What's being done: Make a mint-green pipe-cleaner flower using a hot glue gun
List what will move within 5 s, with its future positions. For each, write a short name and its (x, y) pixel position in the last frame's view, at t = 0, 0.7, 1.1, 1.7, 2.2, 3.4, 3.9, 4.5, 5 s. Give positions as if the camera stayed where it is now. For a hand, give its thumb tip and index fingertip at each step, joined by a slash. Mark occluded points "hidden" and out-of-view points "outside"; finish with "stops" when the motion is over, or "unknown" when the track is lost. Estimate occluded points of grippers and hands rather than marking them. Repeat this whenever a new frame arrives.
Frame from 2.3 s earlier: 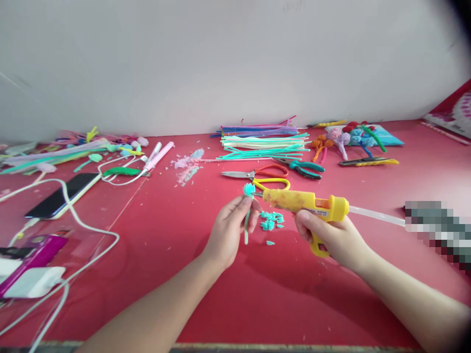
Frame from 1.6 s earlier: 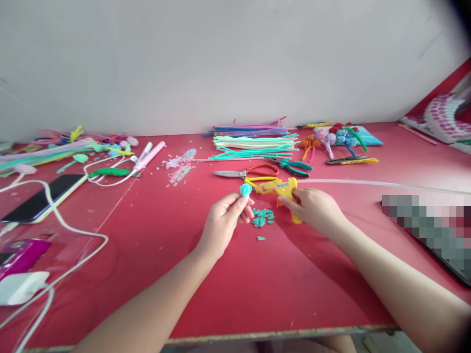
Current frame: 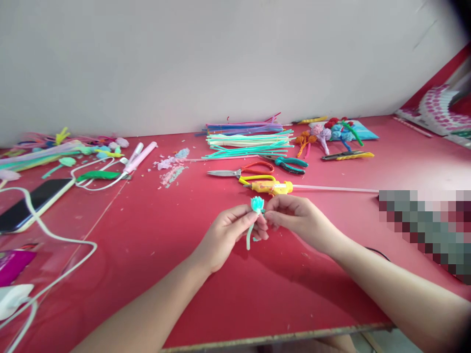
mint-green pipe-cleaner flower with stem: (257, 207) (261, 212) (261, 213) (262, 209) (262, 213) (264, 217) (265, 218) (265, 224) (255, 215)
left hand: (258, 214)/(264, 225) (260, 217)/(264, 232) (261, 219)/(264, 232) (260, 216)/(260, 234) (261, 221)/(262, 234) (258, 224)/(263, 235) (258, 224)/(264, 235) (258, 225)/(267, 223) (250, 218)/(259, 219)
right hand: (267, 214)/(270, 220) (273, 212)/(272, 216) (272, 212)/(272, 216) (275, 220)/(273, 218) (276, 220)/(273, 217) (280, 226)/(274, 226) (280, 226)/(274, 227) (275, 228)/(262, 219) (282, 196)/(298, 204)

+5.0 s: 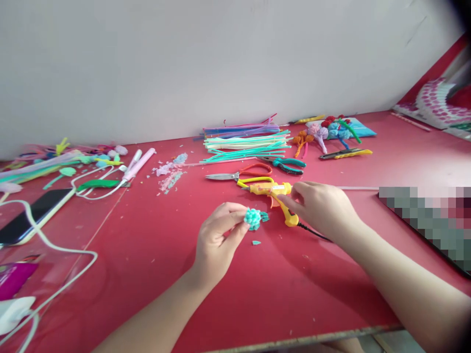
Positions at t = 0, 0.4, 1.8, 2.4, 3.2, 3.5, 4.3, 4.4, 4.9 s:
yellow hot glue gun: (277, 191) (276, 192) (296, 188) (290, 200) (286, 213) (285, 212) (285, 211) (285, 211) (283, 191)
mint-green pipe-cleaner flower with stem: (252, 220) (245, 210) (243, 219) (231, 197) (231, 198) (231, 198) (230, 198) (230, 198) (226, 194)
left hand: (248, 222)/(256, 223) (249, 218)/(255, 221) (244, 225)/(258, 221) (235, 202)/(241, 215) (237, 205)/(245, 215) (238, 205)/(244, 213) (237, 205)/(243, 213) (237, 204)/(243, 212) (231, 202)/(239, 206)
right hand: (280, 198)/(297, 206) (276, 199)/(289, 205) (287, 206)/(282, 205) (281, 214)/(272, 210) (278, 227)/(267, 217) (275, 226)/(265, 217) (276, 224)/(265, 215) (275, 225)/(268, 218) (279, 208)/(279, 206)

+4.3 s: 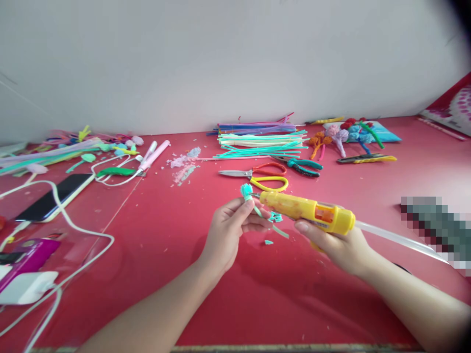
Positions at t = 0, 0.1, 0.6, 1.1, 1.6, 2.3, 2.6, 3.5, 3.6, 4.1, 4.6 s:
yellow hot glue gun: (311, 212) (310, 212) (303, 191) (290, 191) (296, 188) stops
mint-green pipe-cleaner flower with stem: (247, 194) (247, 194) (243, 190) (248, 192) (252, 195) (260, 206) (257, 205) (273, 216) stops
small mint-green petal: (269, 242) (269, 242) (269, 242) (269, 242) (270, 227) (275, 220) (284, 215) (283, 220) stops
left hand: (254, 201)/(259, 211) (254, 201)/(259, 209) (247, 198)/(255, 203) (250, 199)/(258, 203) (255, 203)/(262, 209) (271, 218)/(272, 226) (268, 215)/(269, 224) (279, 226)/(276, 244) (278, 228)/(274, 245) (277, 228)/(271, 249) (279, 227)/(275, 245)
right hand: (295, 225)/(282, 214) (294, 225)/(285, 218) (294, 209)/(294, 207) (292, 204)/(297, 204) (276, 227)/(273, 232) (278, 220)/(284, 227) (286, 216)/(293, 227) (292, 221)/(289, 227) (291, 224)/(289, 229) (289, 222)/(289, 225) (289, 223)/(285, 222)

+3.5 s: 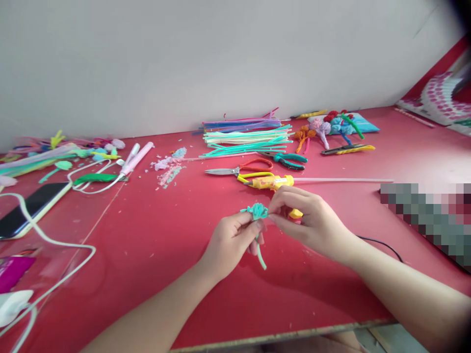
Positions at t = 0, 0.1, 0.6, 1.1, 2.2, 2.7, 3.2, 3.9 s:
right hand: (275, 216)/(272, 222) (275, 219)/(273, 224) (274, 217)/(273, 220) (273, 218)/(269, 217) (273, 216)/(269, 217) (280, 224)/(272, 224) (278, 228)/(269, 229) (280, 210)/(270, 203)

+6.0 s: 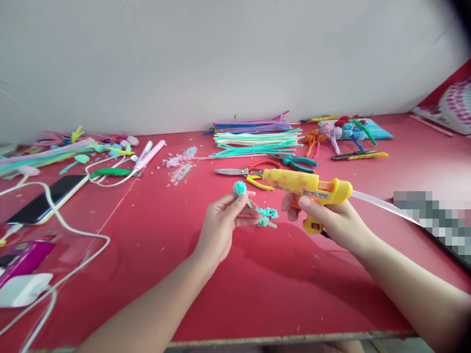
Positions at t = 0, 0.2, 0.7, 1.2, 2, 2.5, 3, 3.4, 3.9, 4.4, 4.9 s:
yellow hot glue gun: (309, 187) (307, 198) (302, 201) (300, 201) (300, 201) (303, 198) (290, 189) (286, 188) stops
mint-green pipe-cleaner flower with stem: (241, 191) (242, 193) (242, 194) (241, 193) (242, 193) (237, 189) (242, 190) (248, 194) (254, 199) (266, 209) (270, 212)
left hand: (248, 196)/(253, 197) (251, 199)/(253, 205) (253, 200)/(252, 208) (253, 200)/(253, 209) (253, 199)/(252, 208) (247, 196)/(248, 203) (245, 196)/(251, 202) (253, 200)/(258, 208) (259, 205)/(262, 215) (270, 217)/(268, 232) (273, 220)/(273, 230)
right hand: (297, 201)/(292, 210) (294, 209)/(285, 211) (291, 213)/(295, 227) (290, 212)/(301, 230) (287, 214)/(288, 221) (288, 208)/(292, 215) (287, 198)/(304, 208) (275, 207)/(276, 211) (280, 205)/(274, 205) (283, 207)/(282, 210) (280, 207)/(280, 211)

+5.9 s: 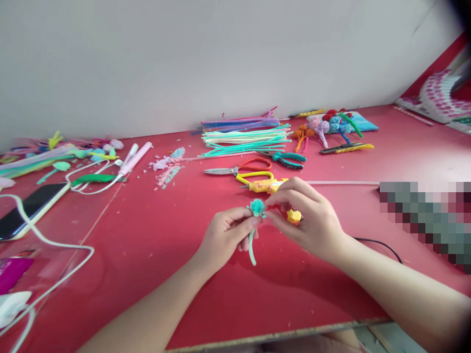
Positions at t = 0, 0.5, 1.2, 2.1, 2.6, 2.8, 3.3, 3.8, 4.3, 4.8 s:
yellow hot glue gun: (272, 186) (272, 186) (272, 186) (272, 186) (278, 189) (283, 166) (297, 173) (296, 191) (290, 197) (289, 197)
mint-green pipe-cleaner flower with stem: (257, 210) (258, 211) (257, 216) (254, 210) (245, 200) (243, 199) (235, 193) (231, 192) stops
left hand: (260, 218)/(257, 236) (259, 221)/(256, 236) (254, 223)/(262, 229) (255, 218)/(260, 226) (248, 209)/(257, 210) (248, 208)/(253, 213) (240, 202)/(242, 210) (238, 200)/(241, 205) (238, 200)/(239, 210) (237, 200)/(239, 209)
right hand: (272, 212)/(267, 207) (275, 215)/(268, 215) (278, 227)/(272, 229) (284, 206)/(284, 208) (276, 195)/(290, 202) (286, 177)/(288, 183) (286, 191)/(284, 198) (287, 203)/(283, 216) (280, 210)/(285, 222) (279, 209)/(289, 225)

